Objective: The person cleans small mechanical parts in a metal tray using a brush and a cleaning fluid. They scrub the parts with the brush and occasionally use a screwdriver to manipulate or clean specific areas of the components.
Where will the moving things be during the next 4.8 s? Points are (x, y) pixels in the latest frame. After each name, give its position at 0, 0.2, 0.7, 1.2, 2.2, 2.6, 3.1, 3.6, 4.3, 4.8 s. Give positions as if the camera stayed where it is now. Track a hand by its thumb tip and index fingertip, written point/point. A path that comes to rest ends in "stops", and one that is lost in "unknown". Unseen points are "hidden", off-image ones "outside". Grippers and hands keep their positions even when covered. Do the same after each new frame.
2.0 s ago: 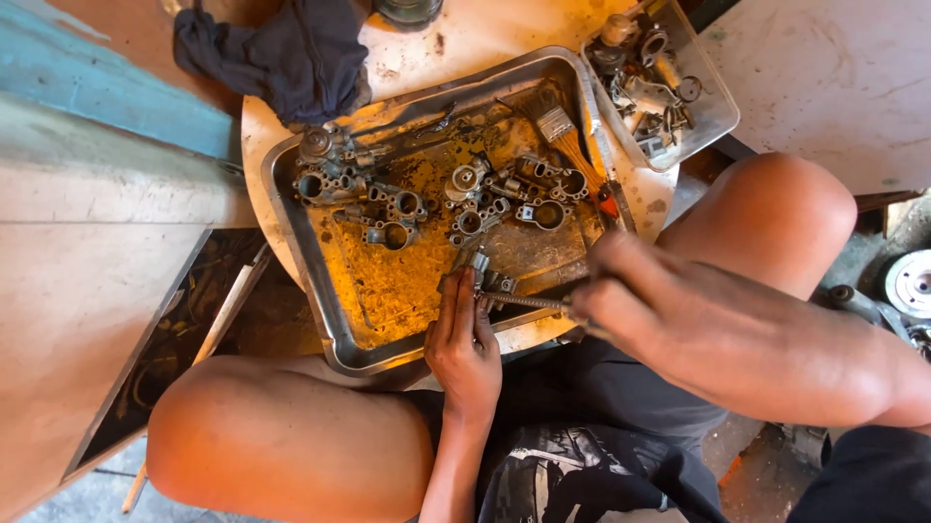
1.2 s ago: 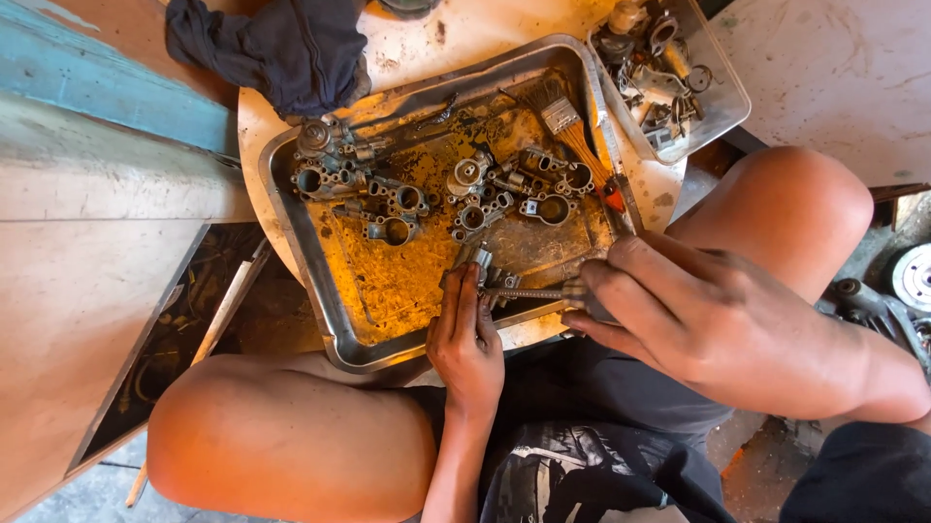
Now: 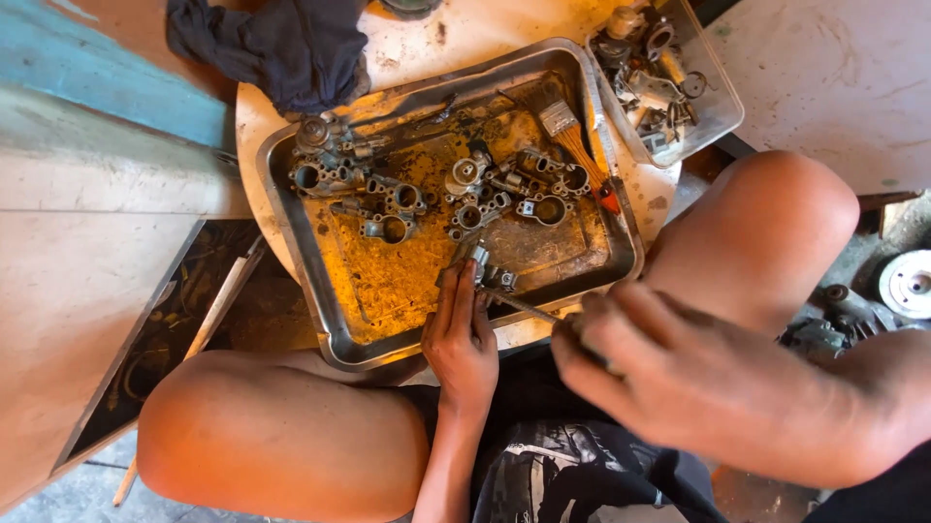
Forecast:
screwdriver with black and cream handle: (561, 324) (555, 310) (566, 304) (556, 317) (568, 304) (544, 302) (550, 306) (535, 300) (533, 287) (542, 297)
right hand: (634, 330)/(567, 321) (611, 315)/(581, 312) (688, 321)/(605, 339) (620, 307)/(591, 328) (657, 328)/(595, 312) (597, 303)/(568, 285) (597, 316)/(594, 317) (584, 327)/(603, 347) (581, 292)/(594, 301) (583, 289)/(602, 310)

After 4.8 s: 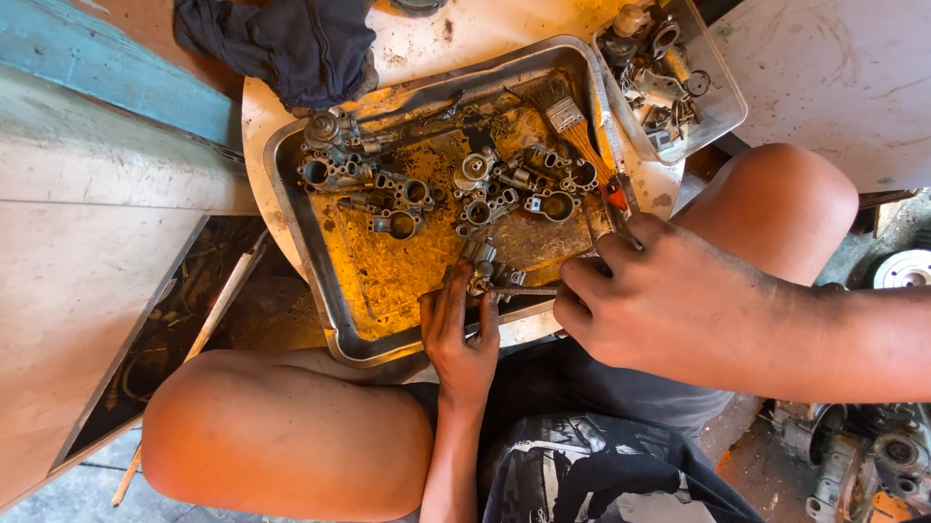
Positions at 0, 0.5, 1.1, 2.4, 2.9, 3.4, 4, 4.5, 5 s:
screwdriver with black and cream handle: (554, 292) (555, 287) (558, 295) (575, 312) (576, 265) (497, 297) (492, 301) (506, 299) (504, 271)
small metal carburetor body: (486, 272) (486, 273) (485, 271) (488, 270) (484, 275) (473, 262) (470, 258) (473, 268) (468, 261)
right hand: (596, 284)/(615, 304) (598, 276)/(617, 302) (604, 294)/(617, 312) (583, 329)/(617, 330) (604, 287)/(579, 252) (506, 281)/(490, 283) (501, 293)/(485, 290) (515, 293)/(499, 289) (497, 278)/(487, 278)

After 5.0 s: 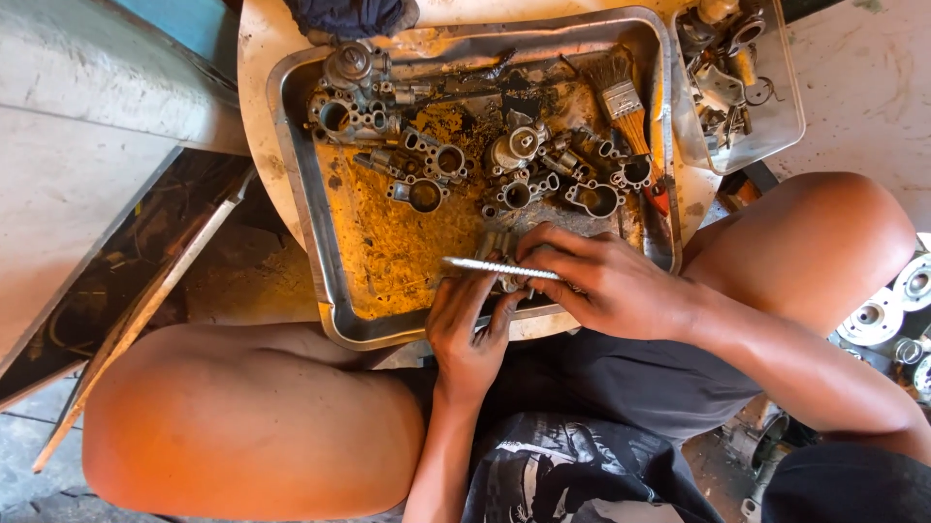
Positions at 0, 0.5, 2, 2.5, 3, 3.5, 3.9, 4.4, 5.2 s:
screwdriver with black and cream handle: (544, 275) (551, 245) (710, 269) (673, 257) (673, 259) (667, 268) (670, 263) (666, 242) (663, 241)
small metal carburetor body: (499, 256) (507, 254) (525, 251) stops
left hand: (522, 295)/(501, 265) (531, 271)/(502, 245) (537, 271)/(517, 253) (527, 269)/(509, 255) stops
right hand: (534, 281)/(522, 279) (533, 254)/(520, 253) (726, 295)/(717, 266) (700, 254)/(688, 267) (699, 256)/(688, 267) (690, 268)/(679, 281) (692, 262)/(678, 272) (687, 228)/(669, 241) (665, 230)/(651, 238)

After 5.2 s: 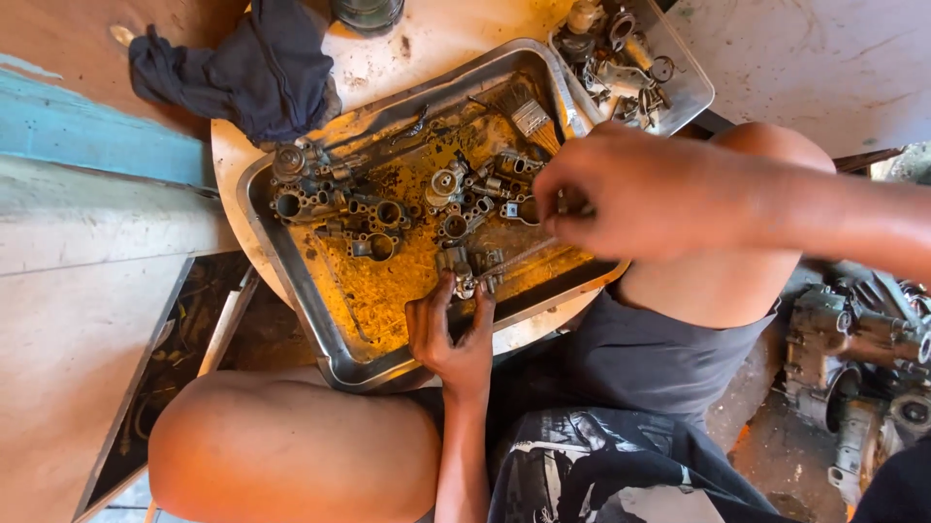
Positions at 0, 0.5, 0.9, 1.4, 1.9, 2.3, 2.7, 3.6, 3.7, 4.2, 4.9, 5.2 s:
screwdriver with black and cream handle: (559, 232) (535, 244) (555, 266) (590, 245) (578, 237) (550, 265) (544, 263) (543, 282) (547, 280) (560, 234) (553, 245) (525, 241)
right hand: (552, 224)/(553, 232) (561, 284)/(529, 250) (569, 298)/(538, 252) (581, 249)/(624, 225) (566, 239)/(604, 218) (569, 307)/(570, 233) (586, 304)/(559, 267) (632, 302)/(556, 261) (599, 300)/(562, 263) (599, 246)/(581, 193) (550, 276)/(586, 190) (583, 246)/(526, 208)

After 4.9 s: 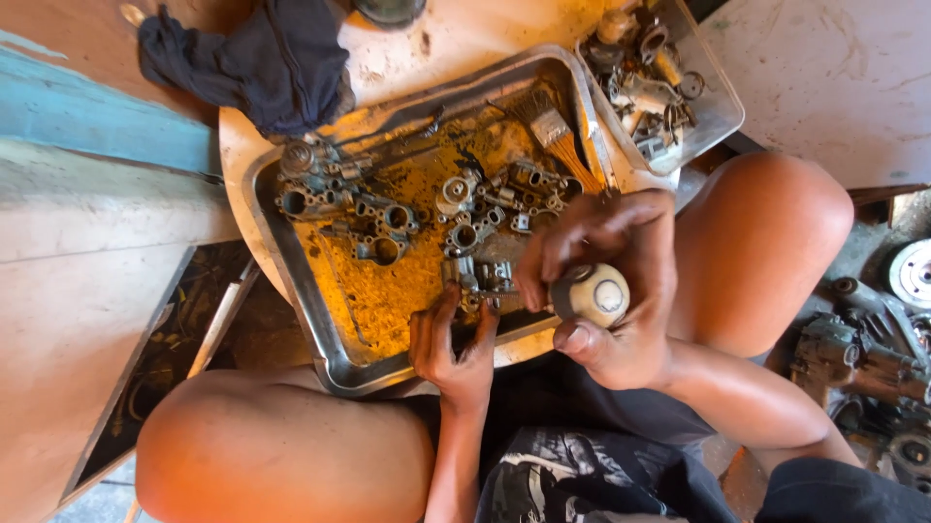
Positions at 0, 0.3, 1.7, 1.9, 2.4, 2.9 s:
screwdriver with black and cream handle: (566, 296) (536, 286) (538, 275) (559, 277) (558, 279) (539, 281)
right hand: (561, 332)/(605, 240) (598, 302)/(539, 249) (600, 288)/(551, 233) (681, 304)/(588, 224) (606, 317)/(597, 238) (571, 312)/(564, 241)

